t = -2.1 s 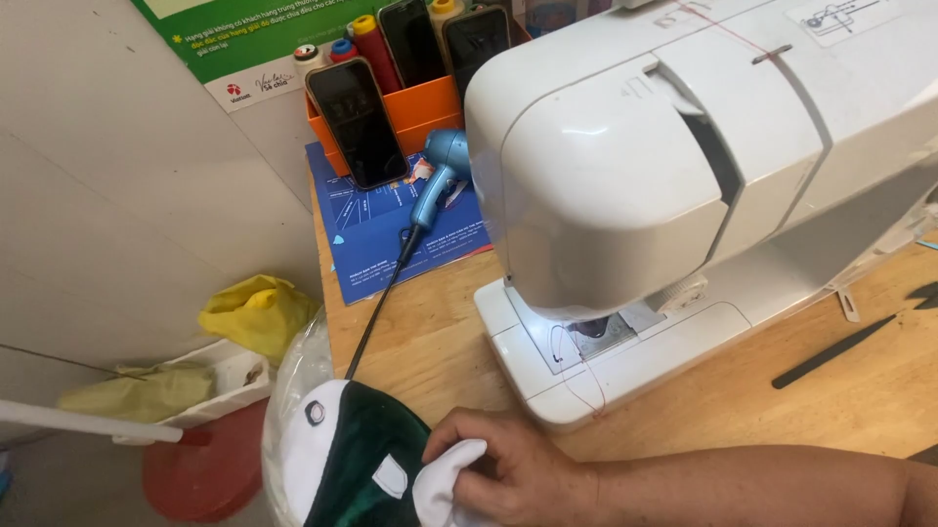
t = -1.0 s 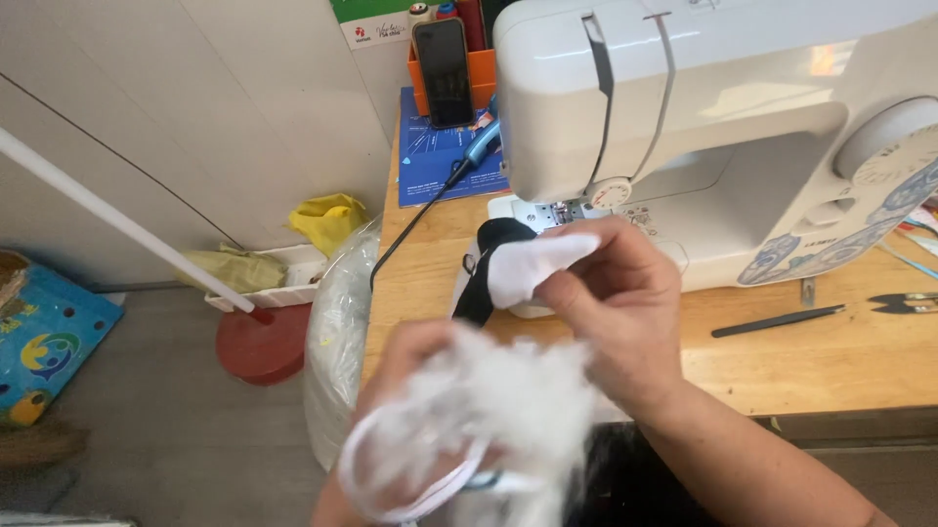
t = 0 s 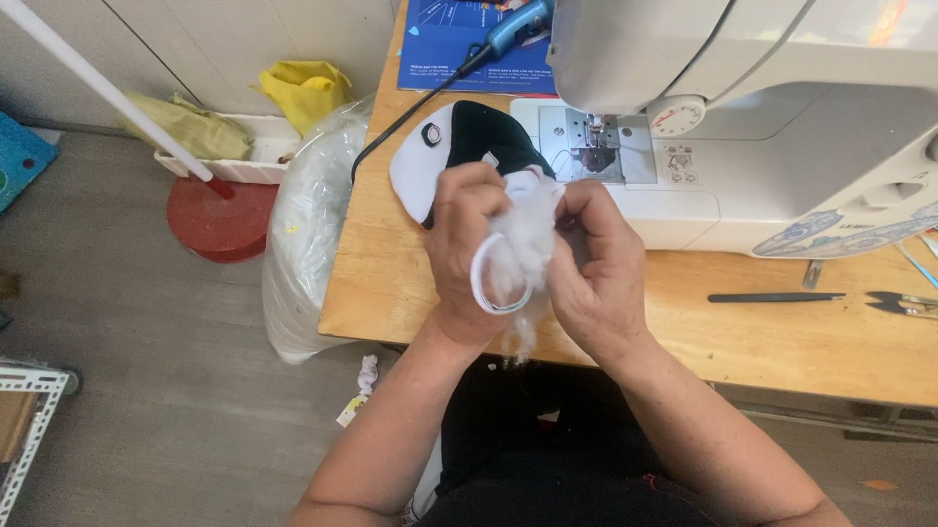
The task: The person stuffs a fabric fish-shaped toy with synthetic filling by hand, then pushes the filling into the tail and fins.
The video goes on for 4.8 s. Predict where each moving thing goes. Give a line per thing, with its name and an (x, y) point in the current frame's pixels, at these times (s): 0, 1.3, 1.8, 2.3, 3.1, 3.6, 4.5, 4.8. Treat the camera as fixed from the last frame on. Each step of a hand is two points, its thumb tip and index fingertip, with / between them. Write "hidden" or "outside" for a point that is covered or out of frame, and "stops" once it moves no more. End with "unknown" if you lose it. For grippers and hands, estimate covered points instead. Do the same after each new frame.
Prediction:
green and white fabric fish toy: (476, 154) (497, 160) (506, 174) (510, 174) (508, 183) (504, 176) (500, 177) (495, 177)
clump of white synthetic filling: (520, 252) (543, 276) (540, 282) (536, 272) (534, 277) (529, 276) (549, 288) (543, 294)
thin white fabric strip: (485, 285) (523, 264) (556, 269) (523, 272) (378, 405) hidden hidden hidden
left hand: (546, 211)/(508, 209) (539, 232)/(504, 206) (521, 249)/(545, 226) (499, 265)/(507, 253) (384, 372)/(388, 375) (518, 324)/(497, 198) (560, 299)/(528, 202) (558, 278)/(538, 232)
right hand: (547, 226)/(545, 226) (556, 235)/(557, 231) (578, 226)/(589, 216) (572, 236)/(590, 225) (578, 240)/(599, 234) (568, 243)/(583, 237) (555, 258)/(583, 237) (550, 252)/(558, 239)

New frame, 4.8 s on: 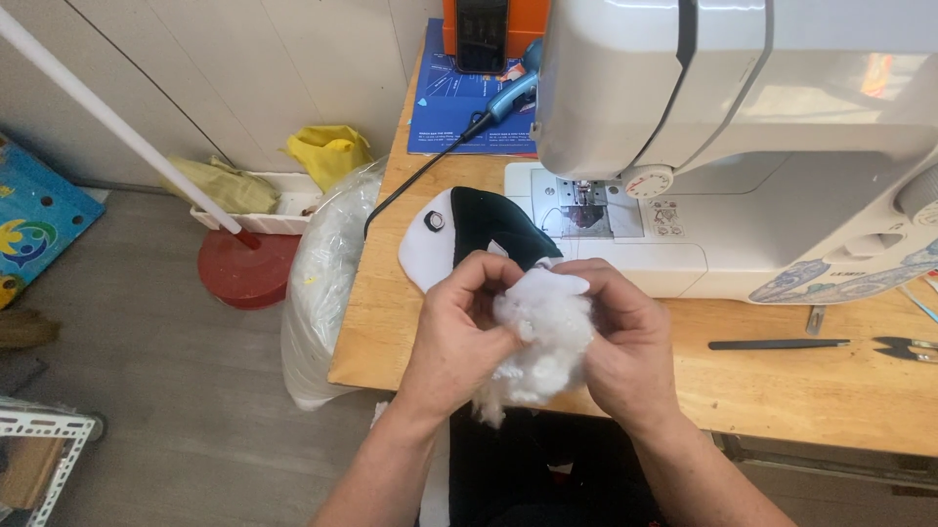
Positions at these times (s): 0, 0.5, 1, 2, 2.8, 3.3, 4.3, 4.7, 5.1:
green and white fabric fish toy: (491, 237) (486, 237) (484, 228) (483, 230) (477, 233) (479, 236) (482, 238) (482, 251) (469, 243)
clump of white synthetic filling: (538, 344) (520, 350) (503, 356) (485, 373) (467, 325) (486, 352) (492, 358) (464, 369) (497, 341)
left hand: (552, 328)/(532, 286) (504, 262)/(486, 262) (488, 357)/(475, 248) (482, 406)/(469, 259) (481, 250)/(461, 242) (520, 297)/(497, 259) (501, 307)/(511, 281) (455, 299)/(448, 301) (476, 379)/(444, 267)
right hand: (543, 304)/(550, 292) (517, 326)/(512, 322) (532, 293)/(546, 290) (533, 289)/(537, 288) (488, 305)/(493, 307) (516, 284)/(518, 282) (502, 313)/(507, 310) (496, 334)/(496, 335) (541, 285)/(539, 283)

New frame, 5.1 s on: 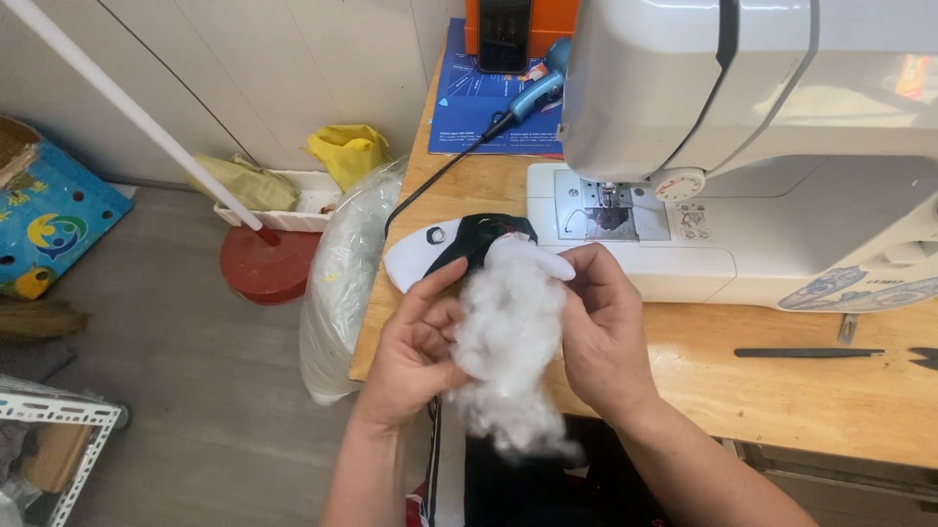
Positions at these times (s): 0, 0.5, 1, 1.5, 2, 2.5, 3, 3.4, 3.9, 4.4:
green and white fabric fish toy: (481, 242) (473, 245) (483, 236) (481, 255) (499, 239) (502, 240) (483, 237) (476, 245) (485, 243) (456, 241)
clump of white synthetic filling: (507, 340) (494, 347) (508, 359) (494, 370) (494, 336) (485, 340) (475, 344) (476, 349) (472, 347) (489, 312)
left hand: (485, 377)/(455, 265) (519, 312)/(484, 292) (532, 325)/(502, 251) (515, 301)/(477, 280) (497, 311)/(482, 295) (505, 325)/(514, 270) (446, 321)/(456, 284) (490, 316)/(483, 286) (490, 284)/(467, 268) (503, 327)/(478, 258)
right hand: (553, 285)/(550, 282) (536, 309)/(533, 302) (539, 300)/(543, 294) (529, 314)/(527, 311) (518, 313)/(521, 311) (493, 334)/(506, 343) (538, 297)/(536, 290) (523, 317)/(518, 309) (488, 324)/(494, 318) (531, 287)/(518, 277)

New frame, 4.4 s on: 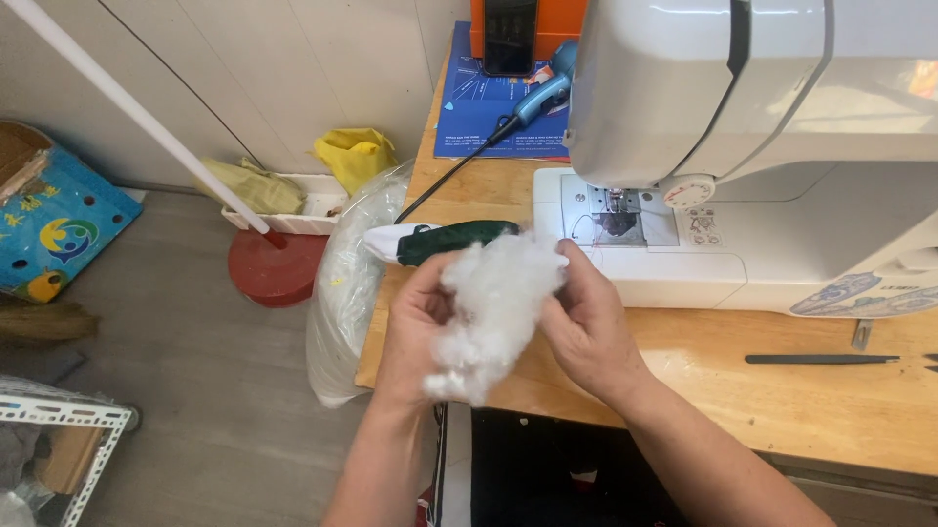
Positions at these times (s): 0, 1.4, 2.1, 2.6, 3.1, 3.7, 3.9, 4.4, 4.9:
green and white fabric fish toy: (459, 240) (466, 230) (468, 233) (488, 227) (489, 257) (481, 240) (483, 238) (477, 246) (469, 255)
clump of white synthetic filling: (492, 310) (492, 303) (543, 321) (501, 325) (480, 330) (485, 342) (474, 329) (480, 317) (483, 359)
left hand: (506, 325)/(481, 257) (476, 302)/(485, 264) (525, 347)/(529, 280) (516, 319)/(500, 254) (504, 334)/(503, 320) (490, 318)/(475, 262) (481, 296)/(468, 272) (481, 331)/(489, 324) (507, 334)/(496, 327)
right hand: (534, 285)/(521, 275) (517, 297)/(517, 296) (552, 261)/(546, 258) (524, 290)/(523, 292) (522, 303)/(521, 306) (497, 324)/(502, 325) (503, 313)/(506, 311) (498, 315)/(512, 320) (482, 340)/(492, 343)

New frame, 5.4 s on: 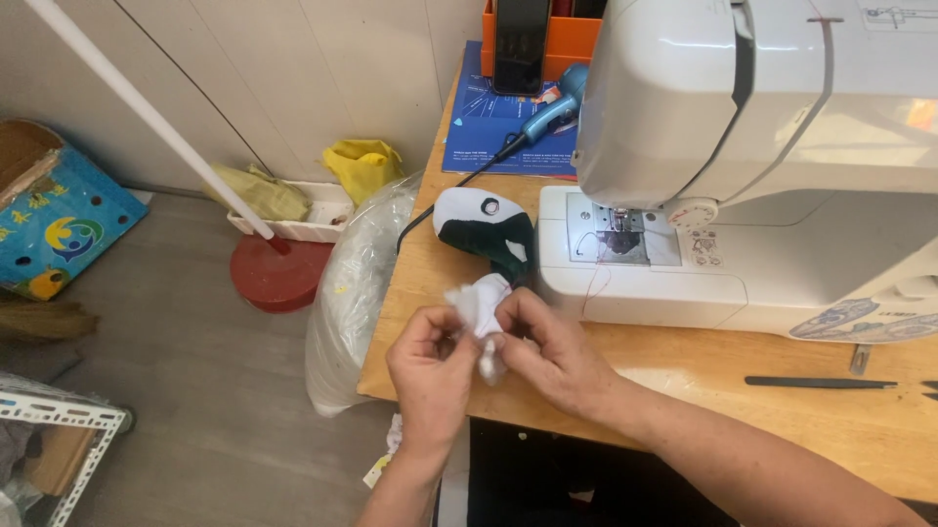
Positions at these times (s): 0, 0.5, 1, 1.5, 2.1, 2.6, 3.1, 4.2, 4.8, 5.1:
green and white fabric fish toy: (498, 246) (467, 260) (455, 275) (457, 291) (453, 313) (435, 314) (427, 312) (458, 293) (469, 301) (467, 299)
left hand: (490, 326)/(471, 324) (471, 336)/(463, 327) (477, 354)/(472, 331) (484, 360)/(467, 365) (534, 392)/(519, 395) (483, 285)/(490, 279) (462, 302)/(485, 288) (527, 313)/(499, 269) (509, 365)/(522, 357) (538, 384)/(543, 379)
right hand: (495, 338)/(502, 340) (477, 361)/(490, 362) (472, 381)/(480, 374) (483, 386)/(537, 282) (542, 341)/(539, 313) (544, 319)/(521, 304) (513, 359)/(517, 340) (524, 329)/(514, 304) (553, 342)/(547, 292) (564, 338)/(523, 300)

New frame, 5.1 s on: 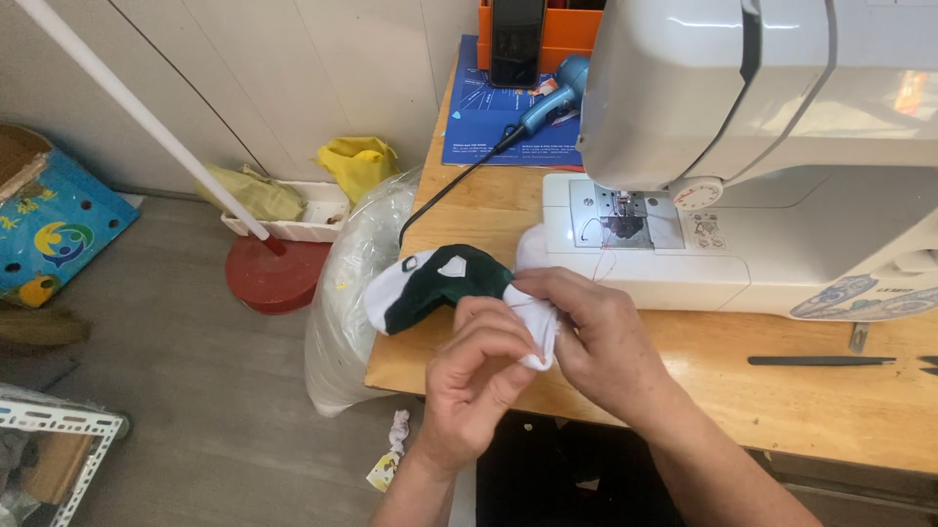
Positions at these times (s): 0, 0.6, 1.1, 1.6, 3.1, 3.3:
green and white fabric fish toy: (462, 285) (444, 284) (474, 235) (503, 223) (585, 327) (607, 324)
left hand: (534, 365)/(539, 361) (509, 340)/(472, 316) (512, 328)/(479, 278) (448, 351)/(455, 337) (433, 341)/(444, 319) (438, 348)/(449, 325)
right hand: (559, 322)/(518, 286) (531, 342)/(493, 272) (511, 296)/(519, 286) (505, 259)/(554, 255) (662, 312)/(649, 318) (672, 314)/(671, 327)

